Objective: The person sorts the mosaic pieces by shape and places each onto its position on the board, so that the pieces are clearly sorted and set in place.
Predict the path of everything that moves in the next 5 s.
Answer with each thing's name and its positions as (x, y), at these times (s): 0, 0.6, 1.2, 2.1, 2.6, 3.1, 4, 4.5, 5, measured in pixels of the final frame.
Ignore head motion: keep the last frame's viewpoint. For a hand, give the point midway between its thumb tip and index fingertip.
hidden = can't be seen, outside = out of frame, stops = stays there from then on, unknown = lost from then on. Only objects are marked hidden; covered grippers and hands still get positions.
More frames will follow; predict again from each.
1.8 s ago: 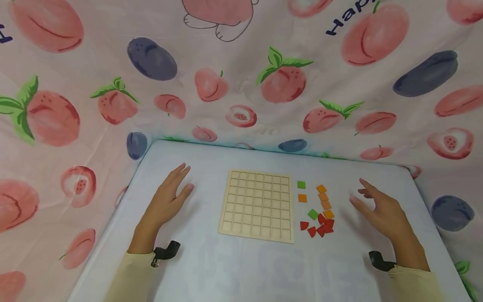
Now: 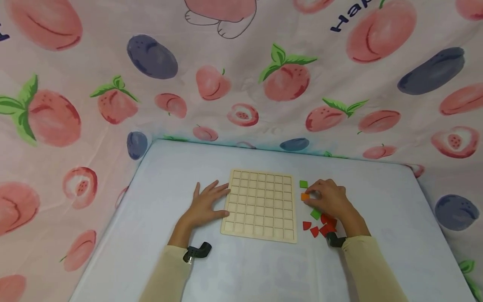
orange square tile: (305, 197) (300, 193) (274, 191) (243, 188) (240, 189) stops
right hand: (306, 197) (300, 194) (274, 192) (243, 189) (240, 189) (239, 189) (238, 189) (239, 187) (264, 180)

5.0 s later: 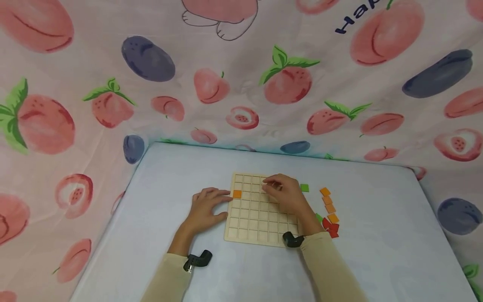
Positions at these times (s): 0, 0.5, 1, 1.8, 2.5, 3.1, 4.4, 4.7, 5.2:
green square tile: (305, 188) (305, 188) (304, 188) (304, 188) (305, 189) (306, 184) (257, 188) (251, 191) (247, 194)
right hand: (265, 184) (307, 183) (306, 187) (306, 190) (307, 190) (307, 185) (258, 190) (252, 192) (248, 195)

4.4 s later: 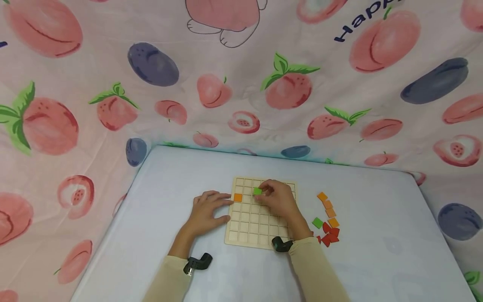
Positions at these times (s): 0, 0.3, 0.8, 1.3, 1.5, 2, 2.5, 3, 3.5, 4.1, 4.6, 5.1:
green square tile: (257, 191) (252, 194) (247, 197) stops
right hand: (258, 193) (252, 195) (249, 198) (248, 198) (248, 199) (250, 197) (250, 197) (268, 195) (308, 188) (324, 193) (325, 198) (326, 200)

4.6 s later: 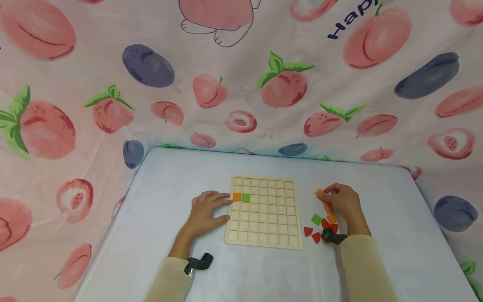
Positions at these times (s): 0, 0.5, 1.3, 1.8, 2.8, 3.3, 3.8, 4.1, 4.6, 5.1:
orange square tile: (320, 194) (321, 194) (321, 194) (318, 195) (295, 192) (271, 192) (260, 194) (257, 194) stops
right hand: (323, 195) (324, 197) (324, 197) (322, 196) (298, 190) (274, 190) (263, 191) (261, 192) stops

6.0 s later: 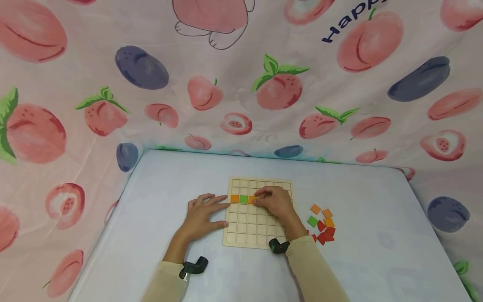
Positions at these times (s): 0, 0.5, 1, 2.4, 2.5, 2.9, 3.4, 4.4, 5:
pale orange square tile: (315, 209) (315, 209) (315, 209) (315, 209) (315, 209) (315, 209) (315, 209) (303, 205) (275, 202)
right hand: (255, 198) (255, 199) (256, 199) (317, 205) (317, 206) (317, 209) (316, 210) (304, 204) (275, 202)

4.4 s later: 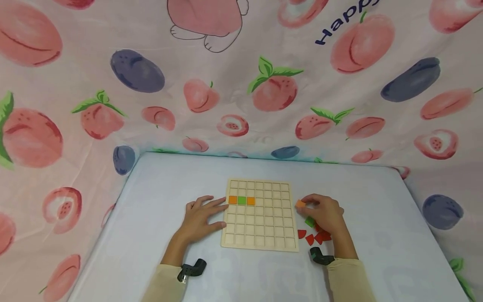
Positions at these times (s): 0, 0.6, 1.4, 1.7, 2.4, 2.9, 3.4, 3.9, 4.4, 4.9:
pale orange square tile: (300, 205) (272, 202) (260, 201) stops
right hand: (301, 204) (273, 203) (260, 201) (260, 202) (263, 199) (263, 200) (265, 202) (284, 200) (322, 207) (325, 211)

